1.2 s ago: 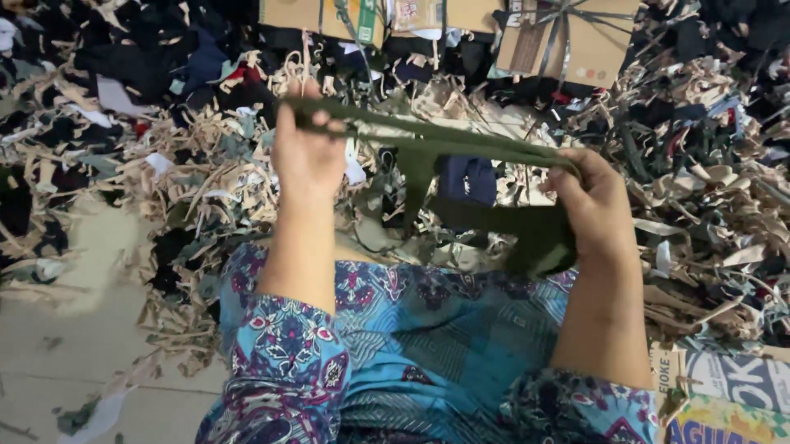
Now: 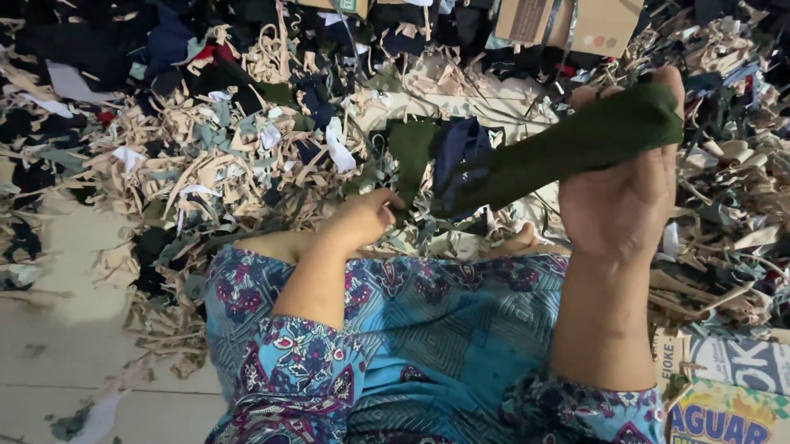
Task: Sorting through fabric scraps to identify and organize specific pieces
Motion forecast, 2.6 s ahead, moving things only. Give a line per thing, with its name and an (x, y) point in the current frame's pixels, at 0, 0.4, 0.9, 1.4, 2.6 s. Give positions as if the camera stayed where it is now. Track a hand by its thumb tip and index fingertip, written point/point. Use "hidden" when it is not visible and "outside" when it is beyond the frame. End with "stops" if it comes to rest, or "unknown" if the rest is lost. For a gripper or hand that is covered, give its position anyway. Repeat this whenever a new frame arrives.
dark green fabric scrap: (543, 154) (544, 144) (539, 132) (482, 123) (447, 166)
left hand: (385, 215)/(403, 210) (463, 225)/(454, 159) (450, 189)/(464, 164) (413, 134)/(414, 122) (390, 173)/(400, 158)
right hand: (644, 133)/(666, 77) (615, 135)/(625, 70) (612, 117)/(624, 52) (551, 112)/(583, 70) (503, 173)/(500, 150)

